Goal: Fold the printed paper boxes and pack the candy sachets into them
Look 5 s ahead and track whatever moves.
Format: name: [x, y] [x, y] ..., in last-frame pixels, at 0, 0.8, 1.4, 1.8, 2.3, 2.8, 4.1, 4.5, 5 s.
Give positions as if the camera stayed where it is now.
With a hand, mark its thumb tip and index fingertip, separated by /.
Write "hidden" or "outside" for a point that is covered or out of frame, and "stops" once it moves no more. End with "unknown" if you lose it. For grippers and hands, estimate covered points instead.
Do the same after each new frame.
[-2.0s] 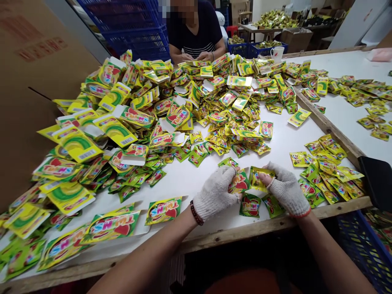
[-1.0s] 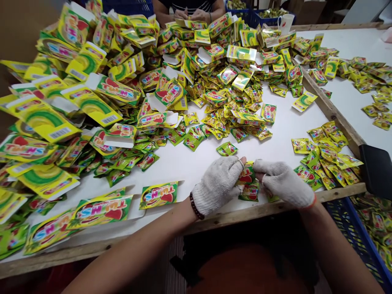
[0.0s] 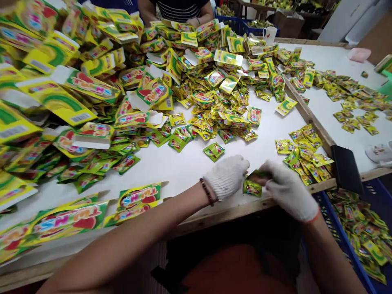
yellow-green printed paper box: [234, 119] [234, 119] [234, 119] [234, 119] [234, 119] [245, 113] [238, 179] [238, 175] [243, 183]
bunch of green and yellow candy sachets: [258, 176] [259, 165] [246, 167] [249, 173] [256, 167] [264, 162] [250, 174] [252, 172] [252, 179]
left hand: [246, 173]/[244, 173] [250, 171]/[252, 169] [248, 164]/[249, 164] [248, 172]/[248, 176] [254, 160]/[254, 164] [243, 132]/[241, 136] [241, 188]/[234, 167] [241, 186]/[236, 163] [243, 179]/[241, 170]
right hand: [262, 180]/[257, 179] [264, 161]/[261, 159] [252, 167]/[249, 164] [253, 171]/[254, 176] [251, 166]/[251, 153] [260, 159]/[256, 154] [249, 172]/[246, 174] [248, 174]/[250, 168] [249, 181]/[245, 180]

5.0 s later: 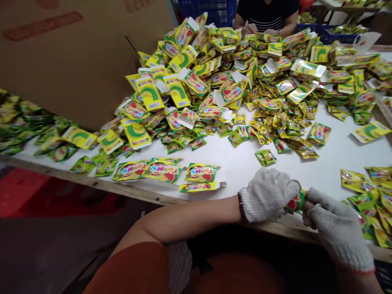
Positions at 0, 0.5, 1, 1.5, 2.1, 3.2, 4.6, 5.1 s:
yellow-green printed paper box: [296, 201] [268, 198] [235, 186] [205, 175] stops
yellow-green printed paper box: [211, 111] [211, 111] [211, 111] [211, 111] [211, 111] [252, 150] [283, 193] [248, 191]
bunch of yellow and green candy sachets: [355, 181] [355, 181] [336, 179] [303, 187] [296, 190] [303, 184] [288, 208] hidden
green candy sachet: [266, 158] [266, 158] [266, 158] [279, 166] hidden hidden hidden hidden
left hand: [294, 196]/[292, 185] [258, 196]/[270, 182] [236, 170]/[238, 160] [279, 170]/[276, 168] [294, 184]/[291, 189] [246, 156]/[249, 146] [268, 193]/[282, 179] [255, 171]/[253, 171]
right hand: [300, 202]/[293, 198] [299, 202]/[282, 192] [341, 180]/[335, 171] [305, 182]/[307, 193] [301, 187]/[303, 196] [306, 182]/[303, 179] [286, 210]/[269, 201] [367, 198]/[359, 186]

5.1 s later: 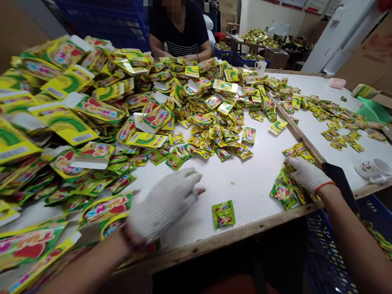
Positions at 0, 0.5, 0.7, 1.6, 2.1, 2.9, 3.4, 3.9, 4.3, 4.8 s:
yellow-green printed paper box: [187, 219] [121, 248] stops
yellow-green printed paper box: hidden hidden hidden hidden hidden [210, 195] [219, 196] [224, 198] [224, 197] [221, 202]
bunch of yellow and green candy sachets: hidden [248, 178] [245, 178] [238, 189] [233, 191] [244, 187] [241, 186] [238, 193] [237, 194] hidden
left hand: [199, 190]/[199, 191] [223, 167]/[225, 168] [221, 164]/[219, 158] [234, 186]/[230, 177] unknown
right hand: [290, 173]/[284, 166] [254, 177]/[248, 172] [249, 180]/[251, 176] [247, 179]/[244, 175] [233, 193]/[233, 181] [243, 180]/[244, 174] [240, 183]/[242, 177] [239, 195]/[234, 188] [238, 194]/[238, 192] [227, 216]/[228, 222]

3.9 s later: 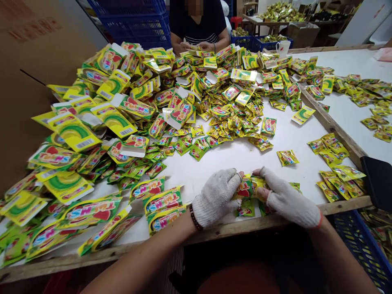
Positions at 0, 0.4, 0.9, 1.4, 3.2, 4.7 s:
yellow-green printed paper box: [244, 188] [243, 187] [243, 191] hidden [175, 200] [175, 200]
yellow-green printed paper box: [181, 112] [181, 112] [181, 112] [181, 112] [204, 118] [247, 184]
yellow-green printed paper box: hidden hidden hidden hidden [213, 114] [244, 207]
yellow candy sachet: [287, 158] [287, 158] [287, 158] [287, 158] [255, 173] [261, 181]
left hand: [238, 197]/[246, 176] [238, 196]/[245, 175] [236, 198]/[243, 178] [198, 202]/[200, 181] [204, 122]/[200, 116] [244, 193]/[247, 171]
right hand: [258, 186]/[253, 179] [258, 185]/[257, 184] [247, 205]/[248, 211] [288, 156]/[291, 150] [252, 174]/[250, 172] [259, 181]/[254, 180]

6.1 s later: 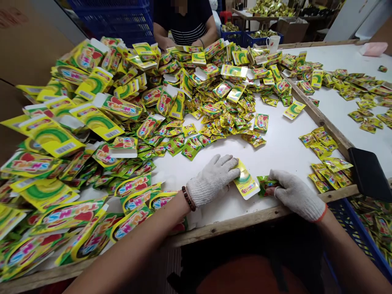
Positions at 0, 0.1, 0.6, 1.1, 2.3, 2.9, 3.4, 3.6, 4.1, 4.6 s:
yellow-green printed paper box: [246, 180] [246, 182] [236, 168] [236, 168] [236, 168] [239, 169] [248, 182] [245, 177] [252, 181] [214, 208]
bunch of green candy sachets: [267, 185] [267, 186] [277, 175] [278, 174] [259, 191] [269, 170] [261, 176] [261, 173] hidden hidden
left hand: [227, 182]/[237, 175] [228, 184]/[242, 174] [244, 155]/[238, 158] [254, 139]/[249, 133] [260, 187]/[255, 191] [230, 176]/[234, 160] [244, 189]/[244, 171] [243, 187]/[243, 168] [243, 185]/[246, 169] [216, 196]/[213, 191]
right hand: [270, 189]/[269, 187] [270, 186]/[268, 185] [282, 171]/[281, 170] [281, 168]/[280, 164] [260, 183]/[256, 167] [269, 164]/[265, 162] [259, 175]/[259, 178] [260, 174]/[257, 173] [257, 186]/[248, 186] [311, 152]/[314, 149]

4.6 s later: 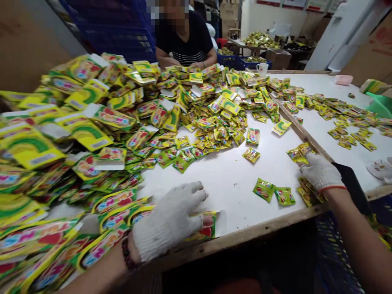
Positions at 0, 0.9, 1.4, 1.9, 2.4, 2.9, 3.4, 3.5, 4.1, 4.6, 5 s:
yellow-green printed paper box: [204, 225] [199, 234] [199, 234] [199, 234] [199, 234] [199, 234] [199, 234] [199, 234] hidden hidden hidden
yellow-green printed paper box: [111, 158] [111, 158] [111, 158] [111, 158] [112, 162] [192, 172] [227, 193] [230, 194] [238, 198] [233, 197] [218, 213]
bunch of yellow and green candy sachets: [301, 157] [235, 190] [238, 185] [237, 192] [244, 191] [249, 186] [249, 184] [249, 190] [247, 191] hidden hidden
left hand: [207, 212]/[204, 206] [228, 186]/[224, 186] [228, 184]/[228, 184] [233, 195]/[233, 188] [109, 164]/[113, 159] [189, 182]/[187, 167] [224, 202]/[224, 184] [227, 204]/[228, 186] [231, 207]/[232, 186] [225, 208]/[232, 185] [216, 223]/[220, 203]
right hand: [298, 165]/[300, 163] [237, 188]/[233, 187] [249, 185]/[246, 184] [235, 188]/[235, 178] [243, 189]/[242, 184] [246, 183]/[246, 182] [247, 181]/[247, 179] [245, 185]/[245, 187] [247, 186]/[247, 191] [245, 203]/[236, 204] [261, 204]/[254, 205]

